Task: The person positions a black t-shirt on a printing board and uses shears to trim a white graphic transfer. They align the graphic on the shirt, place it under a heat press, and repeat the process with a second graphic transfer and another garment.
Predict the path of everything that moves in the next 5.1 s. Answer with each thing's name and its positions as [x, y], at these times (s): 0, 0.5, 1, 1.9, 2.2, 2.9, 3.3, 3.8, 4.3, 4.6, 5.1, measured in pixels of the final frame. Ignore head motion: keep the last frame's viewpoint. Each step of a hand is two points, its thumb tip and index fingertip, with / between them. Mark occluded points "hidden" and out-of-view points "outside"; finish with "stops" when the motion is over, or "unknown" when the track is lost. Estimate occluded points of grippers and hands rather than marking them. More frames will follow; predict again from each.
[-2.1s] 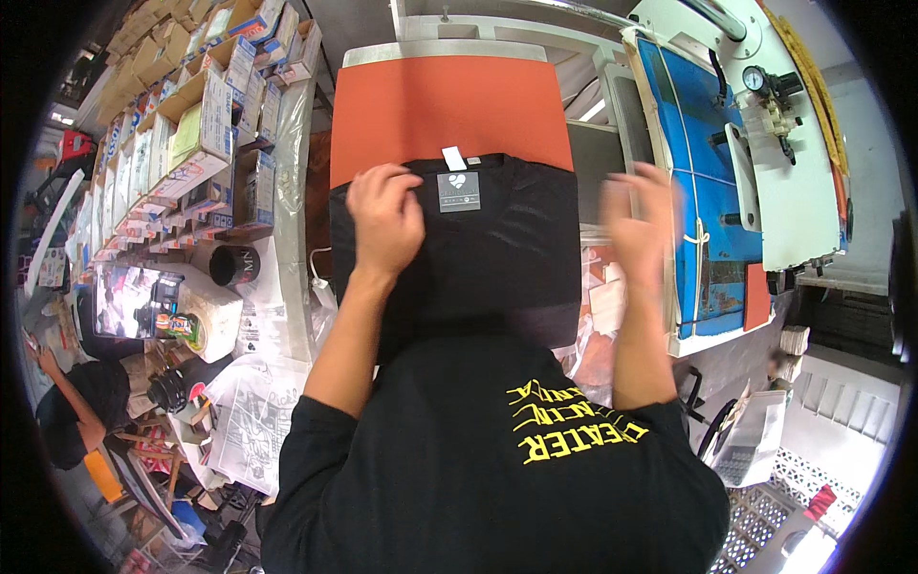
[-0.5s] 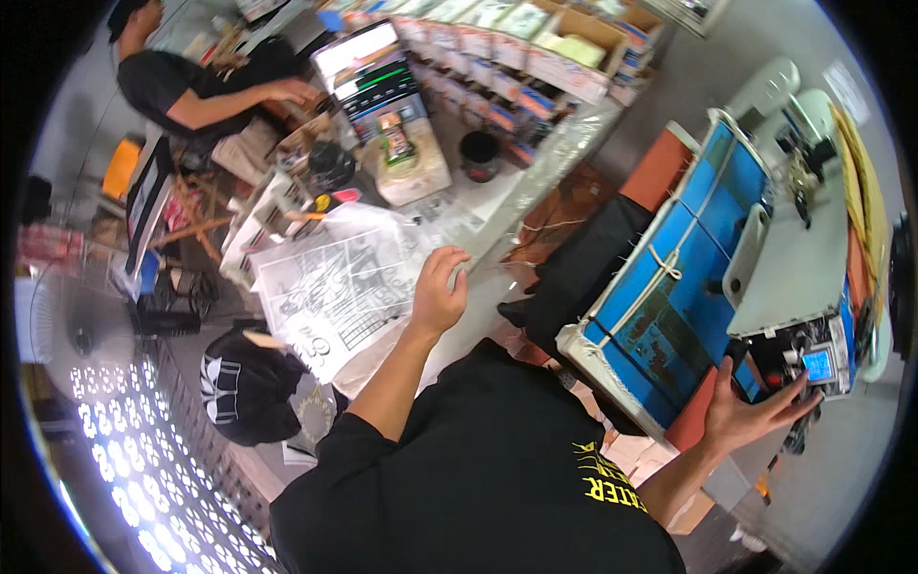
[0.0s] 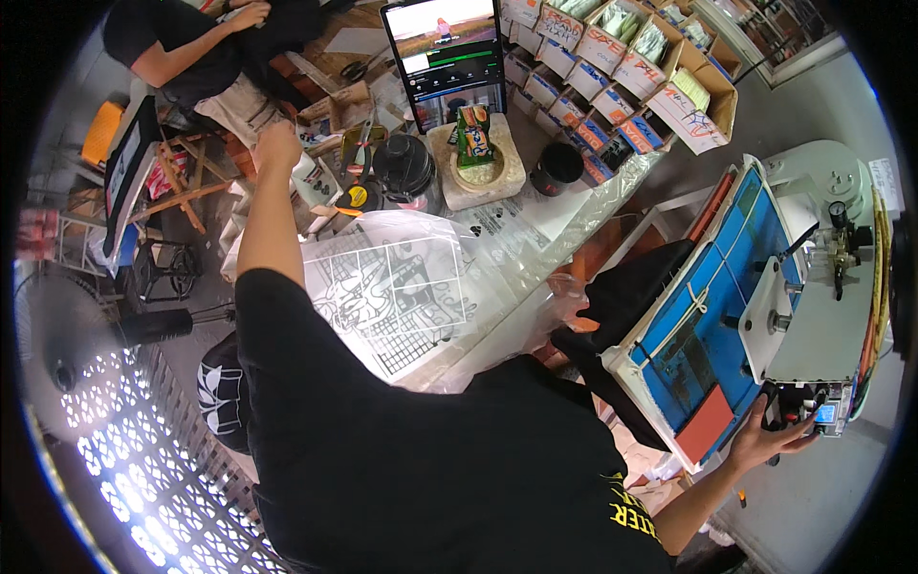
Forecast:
blue and white heat press head: [753, 309] [755, 304] [749, 302] [751, 308] [752, 316] [761, 366] [776, 407] [776, 397] [773, 387] [780, 385] [781, 369]
small gray patterned sheet: hidden hidden hidden [293, 104] [382, 93] hidden hidden hidden hidden hidden hidden
left hand: [290, 133]/[289, 129] [296, 139]/[297, 135] [294, 132]/[287, 127] [270, 90]/[269, 89] [298, 97]/[307, 73] [638, 550]/[620, 520] unknown
right hand: [768, 392]/[817, 411] [771, 401]/[817, 418] [772, 402]/[816, 418] [770, 398]/[816, 414] [766, 394]/[816, 412] [757, 397]/[808, 404] [730, 416]/[761, 401] [727, 413]/[758, 398] [729, 408]/[758, 396] [728, 416]/[760, 400] [741, 390]/[754, 397]

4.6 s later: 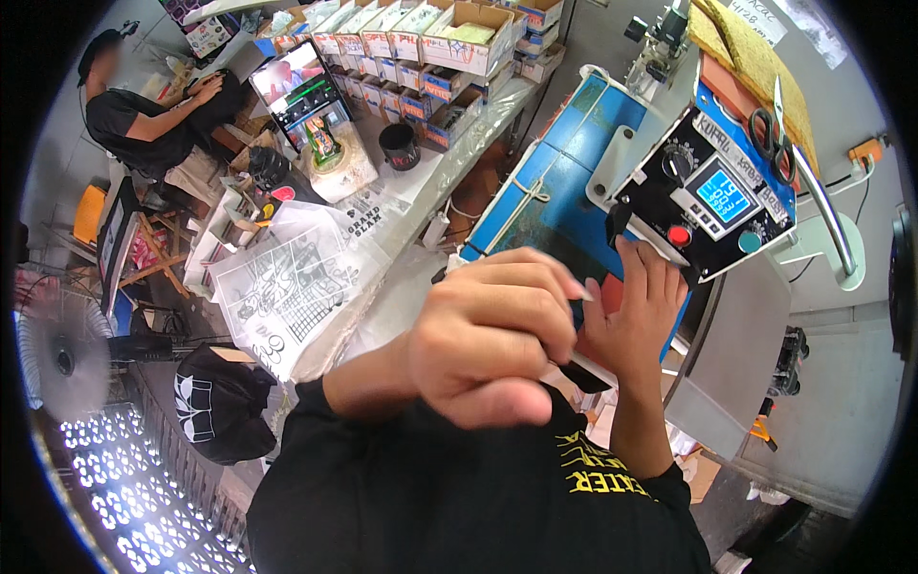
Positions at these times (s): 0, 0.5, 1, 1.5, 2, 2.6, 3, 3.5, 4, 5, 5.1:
black t-shirt: [501, 322] [501, 322] [501, 322] [501, 322] [501, 322] [501, 322] [501, 322] [536, 247] [542, 248] [540, 256] [529, 257]
blue and white heat press head: [624, 201] [631, 196] [634, 195] [631, 195] [643, 204] [626, 198] [654, 207] [723, 268] [751, 299] [745, 325] [755, 324]
left hand: [532, 426]/[530, 374] [401, 270]/[402, 266] [181, 427]/[187, 380] [246, 352]/[278, 322] [388, 370]/[453, 360] [526, 493]/[592, 481] [447, 476]/[614, 505] [551, 172]/[565, 159] [555, 160]/[551, 155] [541, 162]/[545, 157] [495, 149]/[501, 142]
right hand: [601, 283]/[623, 240] [601, 246]/[630, 251] [609, 242]/[636, 253] [612, 246]/[635, 259] [605, 256]/[628, 257] [604, 256]/[626, 256] [639, 287]/[657, 285] [732, 338]/[734, 356] [766, 347]/[758, 365] [760, 382]/[773, 388] [769, 391]/[780, 396]

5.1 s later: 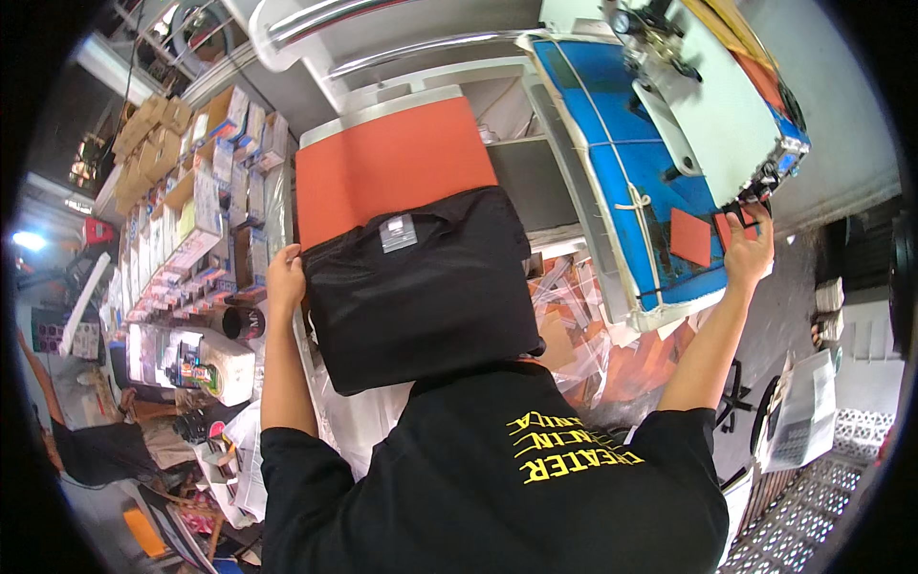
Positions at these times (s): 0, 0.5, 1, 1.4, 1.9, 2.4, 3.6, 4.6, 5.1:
black t-shirt: [419, 291] [423, 294] [415, 313] [399, 306] [413, 244] [411, 233] [425, 245] stops
blue and white heat press head: [663, 151] [675, 134] stops
left hand: [300, 256]/[299, 243] [299, 263]/[294, 263] [221, 333]/[214, 329] [161, 300]/[167, 304] [267, 163]/[269, 164] [291, 149]/[281, 141] [341, 361]/[335, 355] [308, 365]/[315, 359] [304, 368]/[305, 360]
right hand: [733, 213]/[749, 207] [518, 202]/[520, 191] [620, 231]/[627, 222] [665, 176]/[660, 172] [523, 101]/[521, 103] [477, 86]/[488, 81] [542, 285]/[550, 286] [584, 281]/[574, 277] [593, 276]/[580, 270]

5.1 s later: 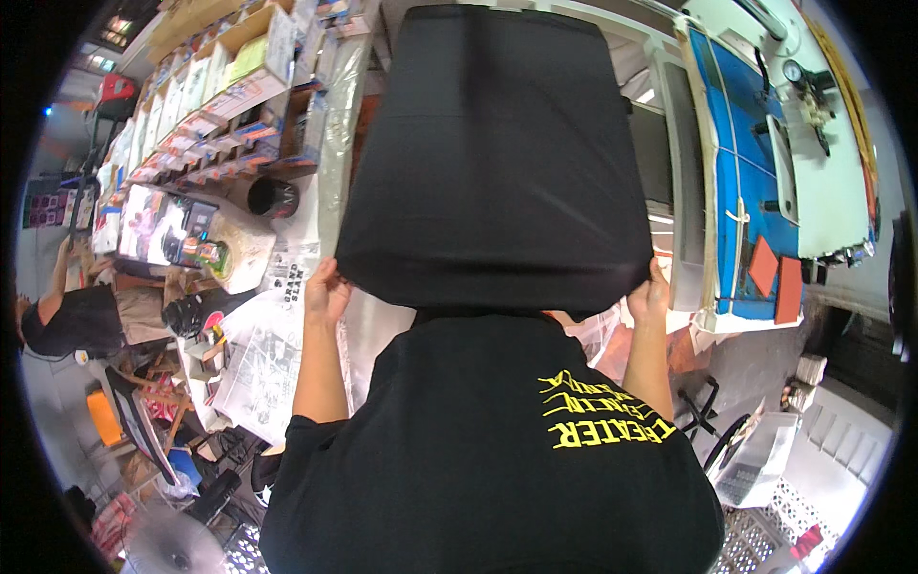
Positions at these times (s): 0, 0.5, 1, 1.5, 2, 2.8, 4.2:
black t-shirt: [495, 165] [510, 169] [502, 142] [495, 146] [489, 152] [500, 148] [493, 170]
left hand: [329, 260]/[333, 252] [333, 259]/[344, 252] [364, 114]/[403, 119] [332, 69]/[344, 69] [344, 64]/[360, 64] [387, 208]/[403, 211] [328, 327]/[299, 327]
right hand: [654, 255]/[642, 244] [634, 258]/[624, 253] [629, 121]/[592, 123] [640, 94]/[641, 91] [646, 98]/[633, 97] [610, 232]/[593, 234] [642, 213]/[644, 214]

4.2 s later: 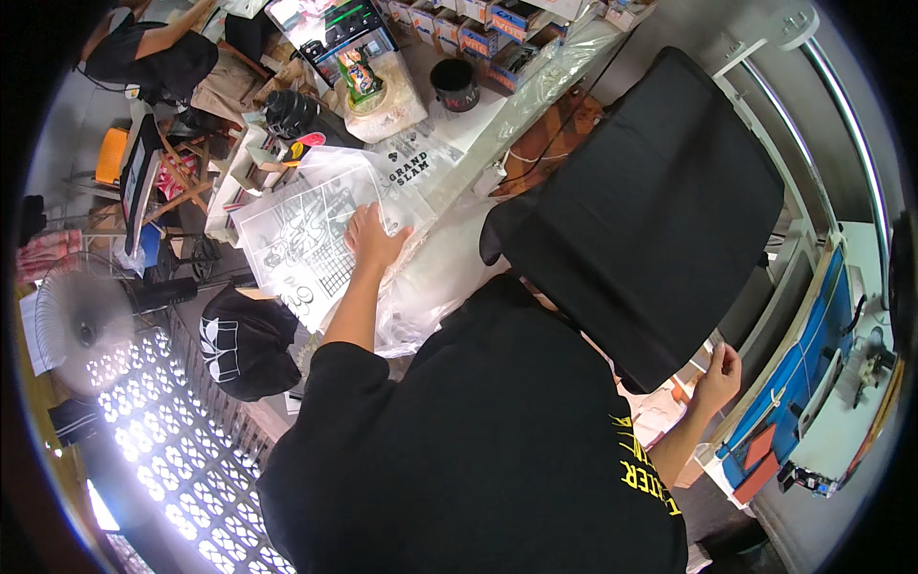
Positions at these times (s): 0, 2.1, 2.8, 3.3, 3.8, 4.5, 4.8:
transfer sheet with white court graphic: [337, 222] [659, 190] [669, 195] [664, 205] [670, 210] [672, 225] [673, 232]
black-handled shears: hidden hidden [641, 348] [643, 345] [640, 351] [664, 333] [664, 331]
left hand: [405, 225]/[379, 204] [655, 75]/[648, 65] [661, 240]/[673, 204] [655, 251]/[668, 215] [666, 309]/[686, 292] [673, 317]/[685, 318] [674, 322]/[685, 322]

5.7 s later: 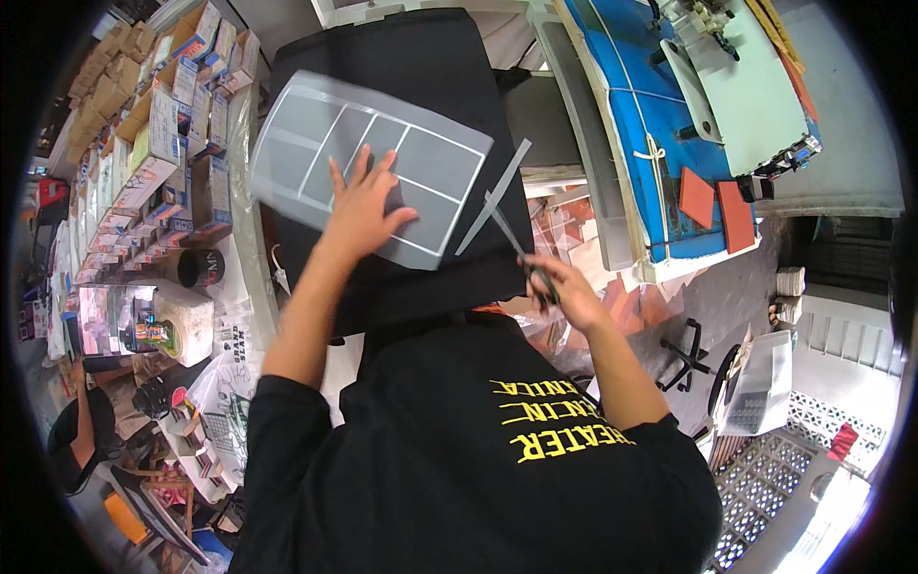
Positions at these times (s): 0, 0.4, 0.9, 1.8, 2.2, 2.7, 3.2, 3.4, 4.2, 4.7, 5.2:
transfer sheet with white court graphic: [370, 169] [397, 135] [396, 139] [402, 155] [403, 170] [400, 182] [394, 190] [394, 197] [353, 174] [357, 182] [358, 181]
black-handled shears: [525, 261] [485, 270] [482, 268] [476, 232] [474, 200] [466, 149] [457, 121] [458, 115] [493, 270] [486, 269] [484, 275]
left hand: [408, 213]/[394, 180] [421, 217]/[430, 188] [454, 221]/[456, 215] [458, 233]/[460, 228] [457, 248]/[460, 244] [446, 272]/[452, 266] [444, 293]/[448, 288] [452, 307]/[445, 281] [397, 194]/[389, 157] [451, 222]/[450, 194] [453, 218]/[457, 203]
right hand: [531, 275]/[524, 258] [482, 283]/[480, 266] [477, 280]/[475, 264] [472, 242]/[468, 233] [471, 209]/[465, 202] [460, 167]/[456, 167] [453, 132]/[449, 135] [452, 123]/[450, 125] [494, 285]/[485, 270] [480, 282]/[478, 264] [480, 285]/[477, 267]

